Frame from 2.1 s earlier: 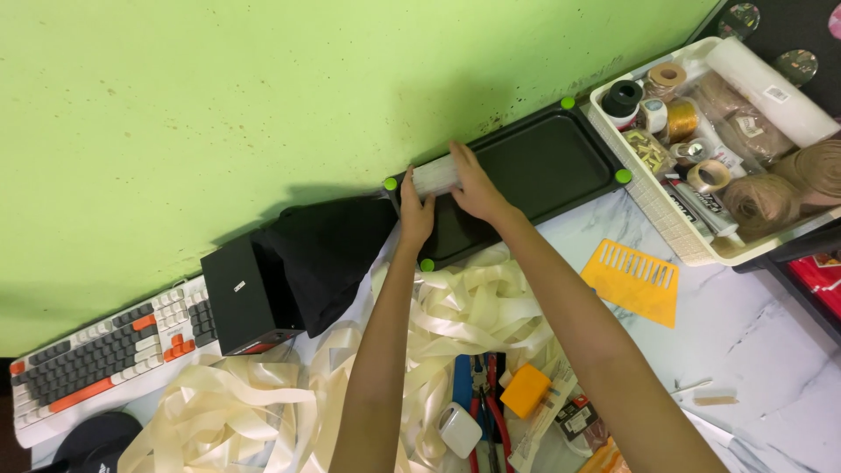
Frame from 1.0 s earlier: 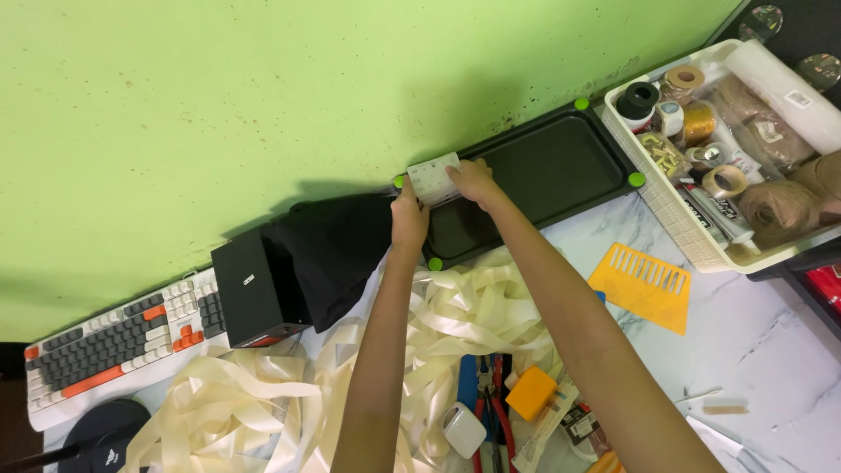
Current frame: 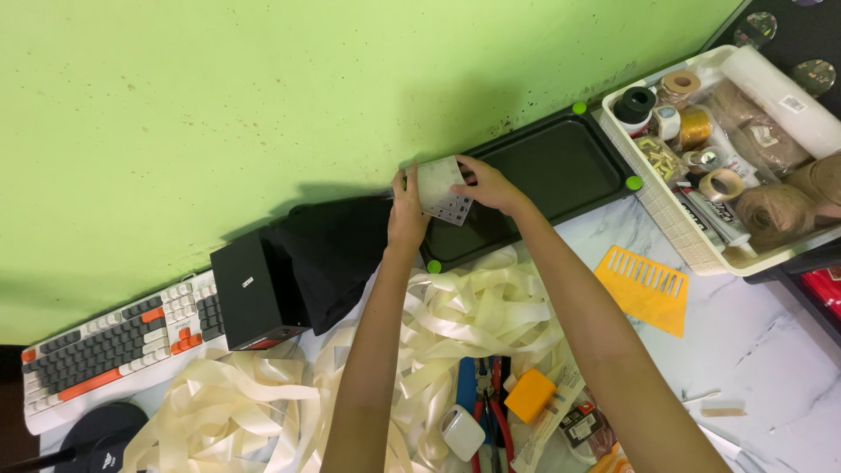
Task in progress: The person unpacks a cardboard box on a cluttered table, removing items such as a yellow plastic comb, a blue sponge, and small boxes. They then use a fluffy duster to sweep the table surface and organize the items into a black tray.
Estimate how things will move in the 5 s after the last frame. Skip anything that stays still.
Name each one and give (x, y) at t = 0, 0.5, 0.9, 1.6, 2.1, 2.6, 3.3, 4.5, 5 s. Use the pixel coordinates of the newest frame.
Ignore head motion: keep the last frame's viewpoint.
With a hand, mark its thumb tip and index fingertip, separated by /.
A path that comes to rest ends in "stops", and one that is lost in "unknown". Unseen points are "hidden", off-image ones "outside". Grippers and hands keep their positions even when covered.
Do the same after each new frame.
white patterned small box: (440, 184) (443, 181) (438, 178) (429, 180) (427, 183) (434, 180) (434, 178) (452, 219) (452, 214)
left hand: (430, 217)/(409, 160) (440, 222)/(416, 164) (436, 213)/(412, 163) (430, 203)/(405, 160) (431, 206)/(405, 163) (434, 205)/(415, 155) (430, 203)/(418, 159) (445, 251)/(422, 198) (439, 247)/(420, 195)
right hand: (452, 192)/(450, 158) (449, 179)/(460, 150) (462, 214)/(450, 166) (450, 204)/(421, 156) (449, 201)/(427, 164) (454, 196)/(436, 163) (456, 192)/(437, 159) (476, 240)/(464, 188) (470, 227)/(471, 177)

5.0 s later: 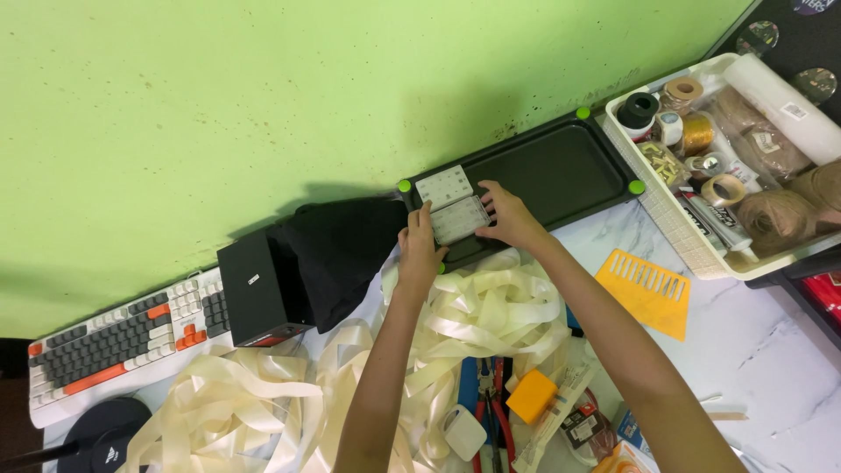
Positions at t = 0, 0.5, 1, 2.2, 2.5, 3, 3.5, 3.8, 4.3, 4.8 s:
left hand: (446, 252)/(429, 201) (445, 246)/(425, 198) (445, 244)/(425, 196) (423, 197)/(401, 175) (428, 209)/(405, 182) (438, 238)/(416, 209) (436, 238)/(416, 210) (436, 236)/(415, 208) (427, 218)/(402, 185) (433, 212)/(410, 180)
right hand: (478, 233)/(479, 184) (476, 227)/(478, 183) (476, 228)/(478, 183) (466, 171)/(464, 160) (475, 180)/(469, 166) (480, 209)/(476, 197) (481, 207)/(477, 195) (481, 206)/(478, 192) (477, 181)/(478, 161) (475, 181)/(478, 164)

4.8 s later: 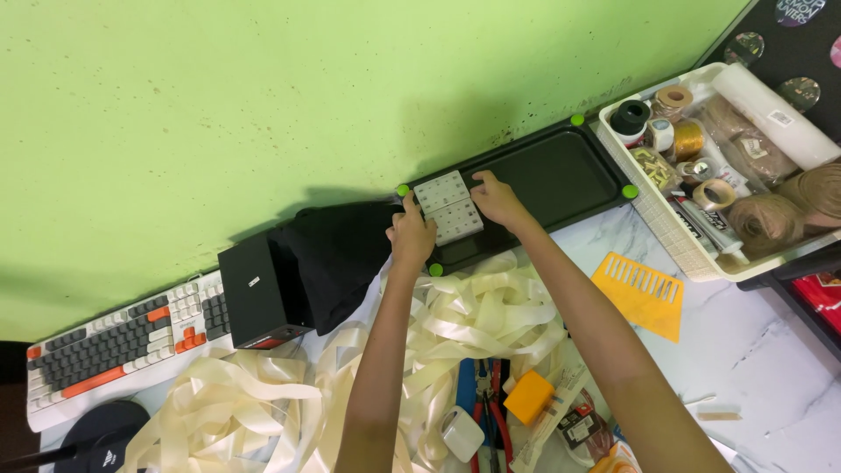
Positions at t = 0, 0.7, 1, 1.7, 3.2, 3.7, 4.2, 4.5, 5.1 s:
orange box-shaped sharpener: (530, 397) (514, 403) (510, 398) outside outside outside (579, 381) (521, 256) (488, 179)
left hand: (431, 225)/(408, 193) (512, 414)/(530, 385) (514, 432)/(526, 383) outside outside outside (585, 379)/(568, 340) (522, 264)/(507, 231) (466, 225)/(462, 211)
right hand: (473, 194)/(476, 176) (533, 377)/(528, 362) (564, 459)/(564, 429) outside outside outside (580, 409)/(607, 361) (512, 271)/(529, 237) (474, 191)/(499, 172)

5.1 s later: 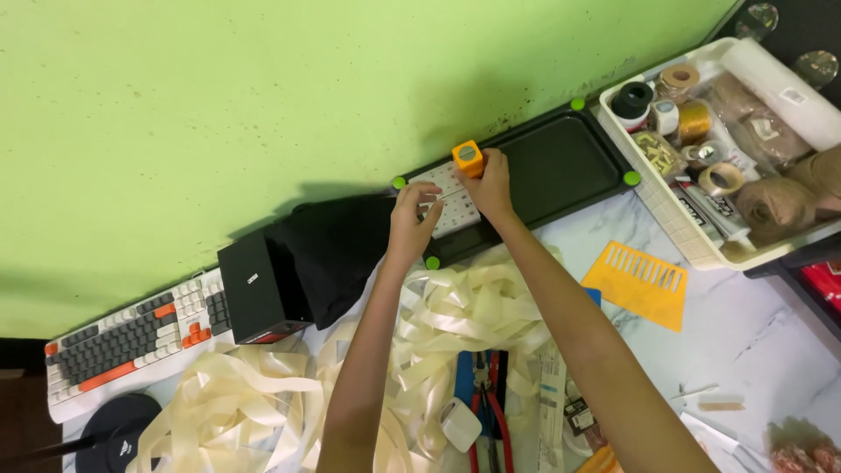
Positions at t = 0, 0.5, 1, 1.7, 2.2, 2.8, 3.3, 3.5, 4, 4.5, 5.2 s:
orange box-shaped sharpener: (468, 159) (461, 141) stops
fluffy orange duster: (808, 457) (808, 457) (808, 457) outside outside (635, 303) (699, 318) (693, 298) (693, 298) (694, 304) (651, 302)
yellow plastic comb scraper: (639, 284) (639, 284) (620, 294) (676, 331) (713, 346) (570, 268) (536, 157) (541, 128) stops
blue flat squeegee: (591, 300) (591, 300) (591, 300) (591, 300) (591, 300) (591, 300) (591, 300) (591, 300) (591, 300) (565, 285) (546, 193)
left hand: (441, 203)/(437, 190) (545, 270)/(546, 257) (606, 278)/(601, 260) (639, 304)/(656, 298) (651, 315)/(678, 309) (573, 247)/(605, 239) (505, 150)/(507, 142) (512, 123)/(495, 110) (529, 142)/(519, 116) (531, 296)/(556, 262) (534, 208)/(552, 202)
right hand: (456, 172)/(481, 152) (580, 270)/(586, 230) (631, 295)/(642, 279) outside outside/(766, 444) (620, 346)/(639, 321) (630, 259)/(630, 226) (578, 237)/(586, 205) (603, 271)/(617, 227) (655, 315)/(678, 269) (644, 318)/(631, 280)

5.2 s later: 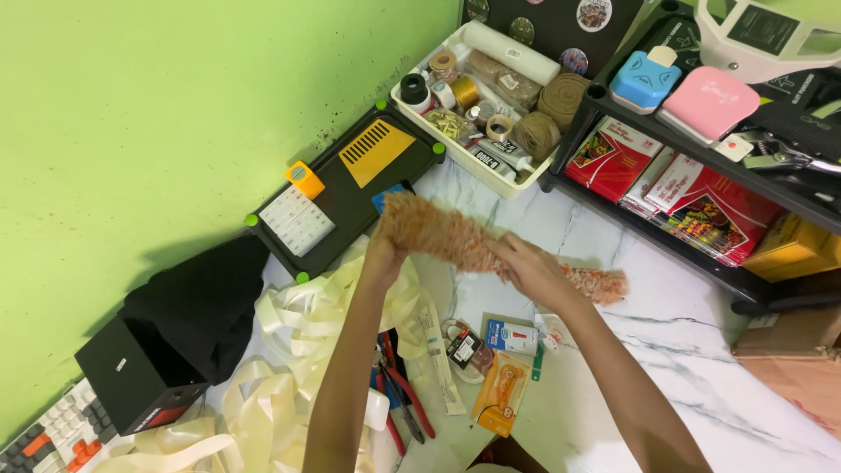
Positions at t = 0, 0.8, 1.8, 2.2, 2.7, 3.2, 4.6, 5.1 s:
fluffy orange duster: (497, 252) (479, 245) (518, 245) (518, 247) (537, 241) (527, 268) stops
blue flat squeegee: (388, 198) (366, 200) (378, 137) stops
blue and white small box: (511, 336) (511, 336) (511, 336) (511, 336) (518, 331) (447, 258) (318, 150) (316, 151)
left hand: (390, 215)/(404, 204) (365, 194)/(385, 181) (376, 147)/(360, 147) (373, 148)/(365, 150) (509, 346)/(515, 307) (473, 260)/(463, 243) (333, 158)/(298, 139) (332, 156)/(299, 136)
right hand: (508, 268)/(484, 242) (473, 264)/(452, 229) (530, 263)/(497, 235) (528, 263)/(497, 233) (529, 265)/(525, 217) (537, 293)/(528, 257) (530, 282)/(510, 248) (527, 280)/(513, 244)

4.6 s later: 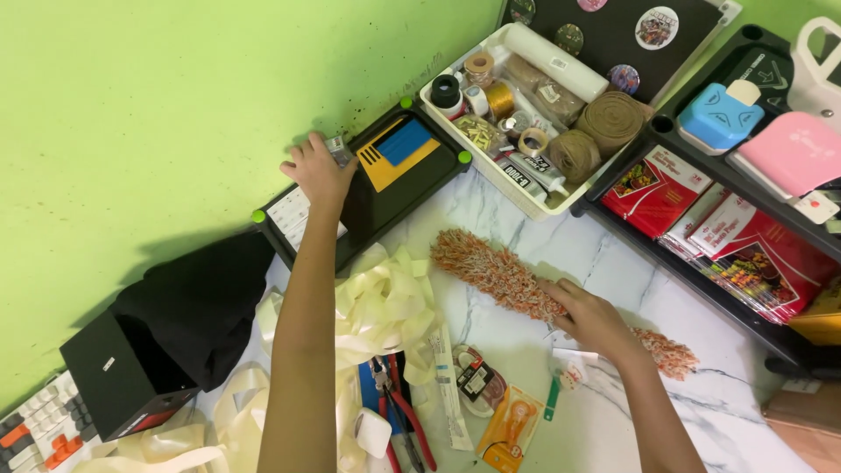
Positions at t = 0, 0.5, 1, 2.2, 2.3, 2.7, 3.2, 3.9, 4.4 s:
fluffy orange duster: (555, 302) (556, 300) (562, 282) (567, 299) (562, 295) (540, 313) (536, 293) (549, 287) (548, 296)
small black and red box: (474, 378) (474, 378) (474, 378) (491, 346) (483, 331) (452, 277) (392, 230) (359, 217) (368, 212)
left hand: (355, 162)/(320, 139) (355, 160)/(322, 136) (536, 325)/(533, 317) (491, 333)/(500, 330) (474, 312)/(491, 313) (423, 266)/(440, 263) (387, 224)/(383, 217) (362, 229)/(350, 196) (357, 215)/(362, 197)
right hand: (558, 322)/(539, 281) (555, 320)/(543, 277) (565, 304)/(559, 260) (560, 326)/(587, 284) (568, 321)/(582, 278) (566, 354)/(567, 327) (555, 322)/(554, 295) (569, 319)/(573, 289) (566, 328)/(570, 298)

